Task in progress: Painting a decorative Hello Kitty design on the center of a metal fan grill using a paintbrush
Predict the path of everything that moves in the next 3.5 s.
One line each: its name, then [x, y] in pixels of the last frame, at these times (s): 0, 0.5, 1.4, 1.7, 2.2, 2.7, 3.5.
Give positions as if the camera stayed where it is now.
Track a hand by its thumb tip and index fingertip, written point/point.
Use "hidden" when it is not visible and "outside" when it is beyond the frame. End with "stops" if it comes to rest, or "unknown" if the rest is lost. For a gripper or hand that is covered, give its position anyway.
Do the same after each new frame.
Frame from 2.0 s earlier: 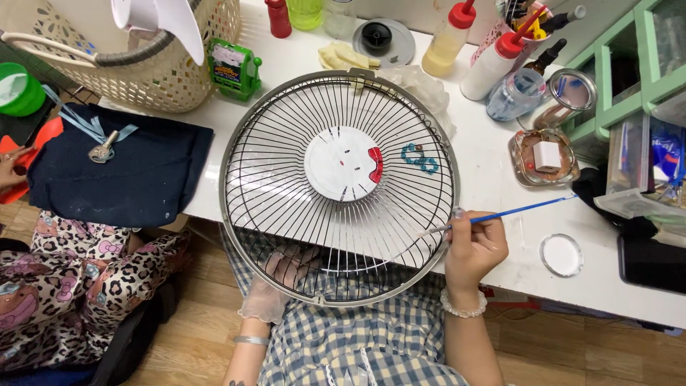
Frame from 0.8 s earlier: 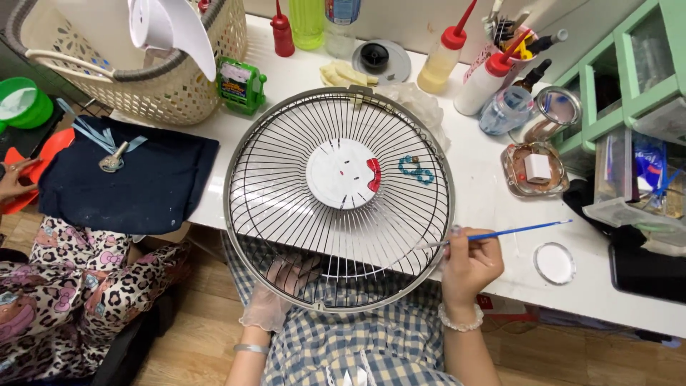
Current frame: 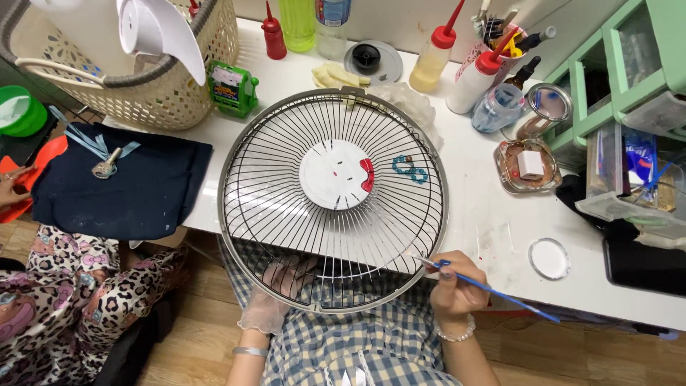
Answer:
blue paintbrush: [482, 286] [477, 301] [479, 290] [482, 292] [493, 280] [496, 274] [479, 211]
left hand: [267, 288]/[282, 274] [277, 259]/[288, 268] [280, 260]/[290, 263] [278, 257]/[291, 259] [279, 257]/[289, 257] [279, 265]/[282, 267] [279, 261]/[283, 265]
right hand: [449, 268]/[446, 266] [446, 276]/[443, 276] [450, 268]/[446, 267] [449, 269]/[445, 270] [463, 259]/[458, 259] [464, 254]/[459, 257] [450, 205]/[449, 215]

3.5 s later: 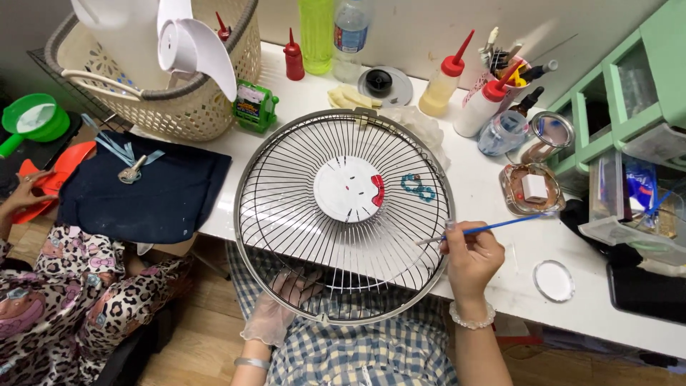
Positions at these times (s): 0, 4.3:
blue paintbrush: [482, 228] [618, 320]
right hand: [454, 222]/[454, 232] [598, 295]/[585, 298]

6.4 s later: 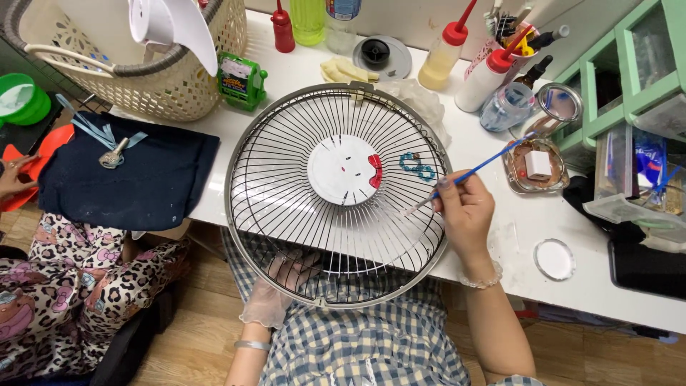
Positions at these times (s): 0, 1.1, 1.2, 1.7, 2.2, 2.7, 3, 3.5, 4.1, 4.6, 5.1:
blue paintbrush: [463, 178] [458, 195] [468, 195] [462, 196] [455, 180] [449, 176] [443, 176] [455, 176] [455, 224] [455, 222] [477, 227]
right hand: [442, 179]/[441, 185] [428, 198]/[425, 201] [434, 197]/[431, 199] [425, 197]/[424, 197] [428, 180]/[427, 186] [423, 181]/[421, 185] [417, 180]/[415, 185] [426, 182]/[423, 186] [423, 213]/[423, 218] [424, 214]/[424, 219] [435, 215]/[436, 217]

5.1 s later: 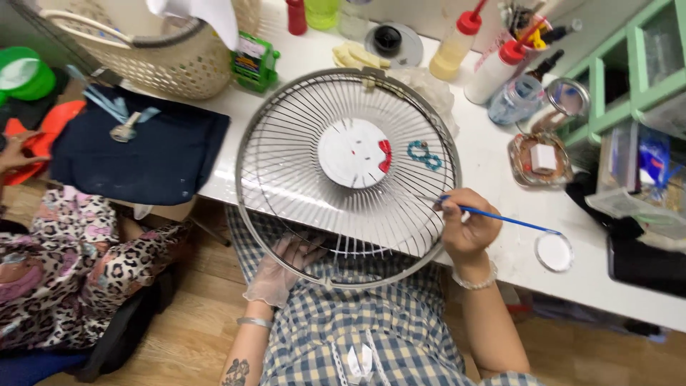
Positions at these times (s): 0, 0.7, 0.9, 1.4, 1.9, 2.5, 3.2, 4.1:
blue paintbrush: [488, 214] [488, 200] [480, 175] [498, 181] [502, 170] [497, 176] [504, 178] [498, 182]
left hand: [294, 236]/[296, 239] [291, 234]/[301, 231] [289, 235]/[300, 234] [289, 235]/[300, 237] [294, 239]/[311, 236] [294, 235]/[303, 234] stops
right hand: [447, 200]/[446, 203] [452, 196]/[448, 198] [446, 175]/[441, 187] [461, 178]/[453, 188] [464, 168]/[459, 180] [469, 173]/[462, 182] [474, 178]/[470, 181] [475, 185]/[470, 188]

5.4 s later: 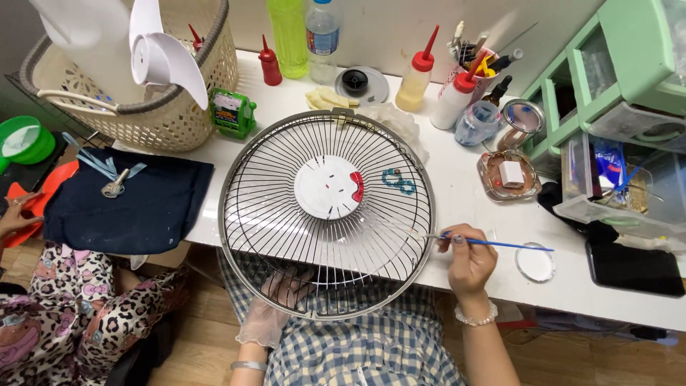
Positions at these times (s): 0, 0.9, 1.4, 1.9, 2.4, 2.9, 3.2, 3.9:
blue paintbrush: [480, 242] [483, 251] [480, 242] [446, 184] [444, 186] [448, 184] [435, 186] [434, 183]
right hand: [456, 235]/[447, 234] [454, 241]/[445, 240] [452, 234]/[443, 234] [428, 186]/[423, 192] [427, 185]/[423, 191] [423, 185]/[419, 192] [420, 187]/[416, 192] [416, 182]/[411, 189]

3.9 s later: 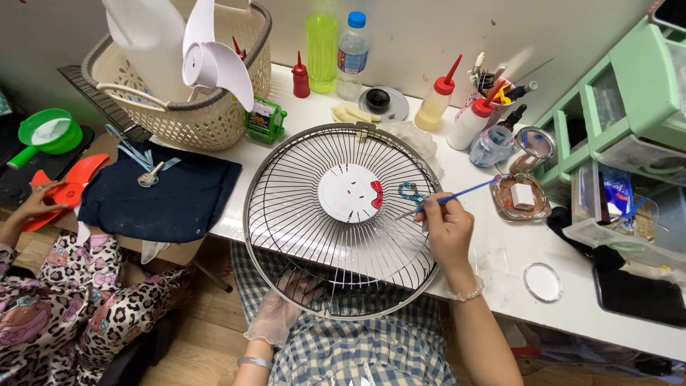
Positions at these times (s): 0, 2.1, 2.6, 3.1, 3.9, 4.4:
blue paintbrush: [448, 198] hidden hidden hidden [635, 343] [604, 325]
left hand: [291, 270]/[295, 275] [290, 275]/[291, 279] [288, 275]/[290, 277] [291, 274]/[300, 274] [277, 296]/[284, 297] [249, 259]/[259, 264]

